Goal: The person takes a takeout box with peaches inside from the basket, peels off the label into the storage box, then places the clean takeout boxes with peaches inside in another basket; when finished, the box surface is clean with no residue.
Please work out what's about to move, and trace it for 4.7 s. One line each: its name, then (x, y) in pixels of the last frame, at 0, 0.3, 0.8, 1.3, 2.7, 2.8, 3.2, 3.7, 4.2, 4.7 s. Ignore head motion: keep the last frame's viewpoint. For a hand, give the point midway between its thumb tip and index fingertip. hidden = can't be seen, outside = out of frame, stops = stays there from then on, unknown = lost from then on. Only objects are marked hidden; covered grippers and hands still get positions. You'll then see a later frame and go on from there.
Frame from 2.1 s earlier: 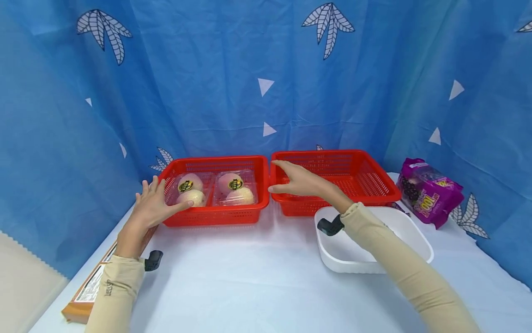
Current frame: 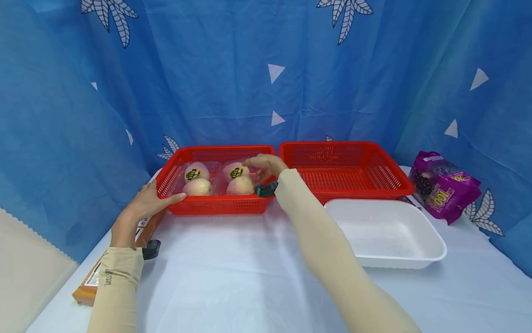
clear plastic box of two peaches: (239, 179) (240, 179) (243, 177) (245, 175) (264, 187) (267, 195) (277, 232) (277, 241) (277, 237) (278, 236)
black and yellow sticker label: (236, 172) (235, 174) (238, 175) (239, 171) (266, 186) (270, 195) (282, 232) (282, 237) (282, 227) (282, 224)
right hand: (244, 165) (244, 168) (248, 169) (253, 159) (272, 162) (273, 170) (275, 206) (270, 214) (276, 211) (277, 212)

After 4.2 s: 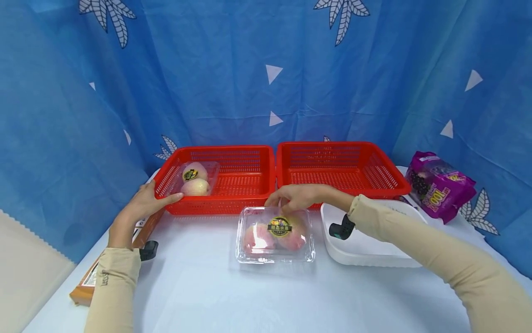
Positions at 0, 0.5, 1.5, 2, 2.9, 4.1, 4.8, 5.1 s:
black and yellow sticker label: (279, 227) (280, 223) (282, 223) (281, 224) (281, 223) (321, 215) (347, 228) (348, 234)
left hand: (169, 188) (168, 189) (262, 227) stops
right hand: (274, 211) (275, 212) (283, 217) (283, 222) (280, 219) (322, 210) (347, 225) (348, 231)

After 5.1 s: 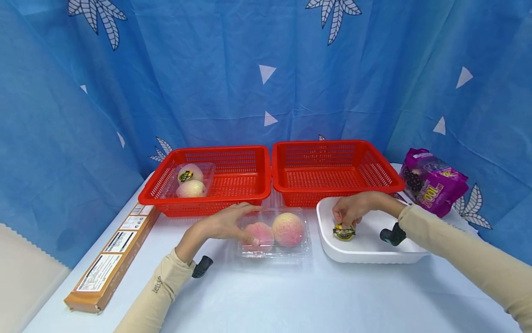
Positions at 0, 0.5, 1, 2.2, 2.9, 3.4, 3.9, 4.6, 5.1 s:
right hand: (343, 229) (342, 231) (345, 232) (348, 228) (338, 221) (306, 213) (283, 210) (276, 214) (279, 220)

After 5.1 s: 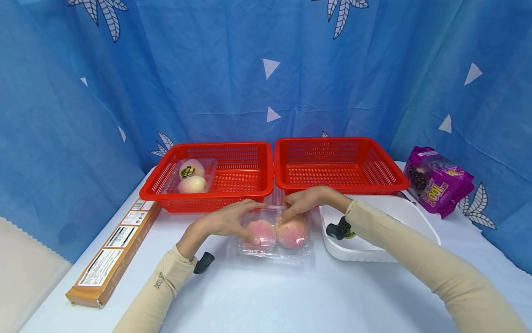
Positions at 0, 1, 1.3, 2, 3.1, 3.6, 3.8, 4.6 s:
clear plastic box of two peaches: (275, 234) (278, 241) (280, 244) (287, 237) (328, 194) (338, 178) (341, 169) (349, 152)
left hand: (263, 225) (264, 226) (264, 223) (264, 209) (267, 173) (285, 172) stops
right hand: (282, 218) (285, 223) (287, 227) (293, 215) (343, 180) (352, 169) (353, 163) (361, 146)

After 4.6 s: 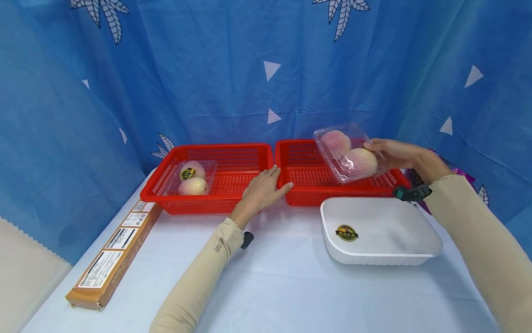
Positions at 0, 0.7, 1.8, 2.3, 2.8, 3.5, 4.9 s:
clear plastic box of two peaches: (350, 154) (347, 161) (349, 168) (350, 172) stops

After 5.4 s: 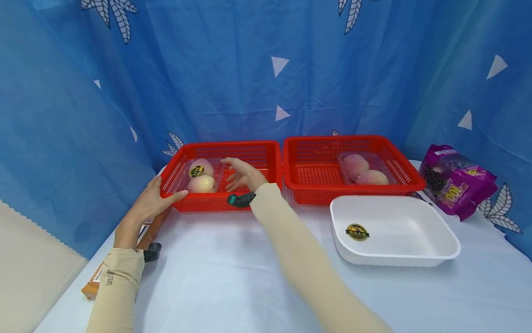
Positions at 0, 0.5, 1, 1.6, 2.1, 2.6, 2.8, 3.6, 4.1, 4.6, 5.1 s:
clear plastic box of two peaches: (202, 176) (205, 176) (224, 174) (226, 173) (232, 166) (244, 160) (248, 155) (263, 167) (276, 200) (291, 227) (293, 237)
right hand: (223, 164) (223, 161) (230, 167) (231, 169) (240, 157) (253, 148) (259, 145) (279, 148) (285, 174) (292, 199) (292, 211)

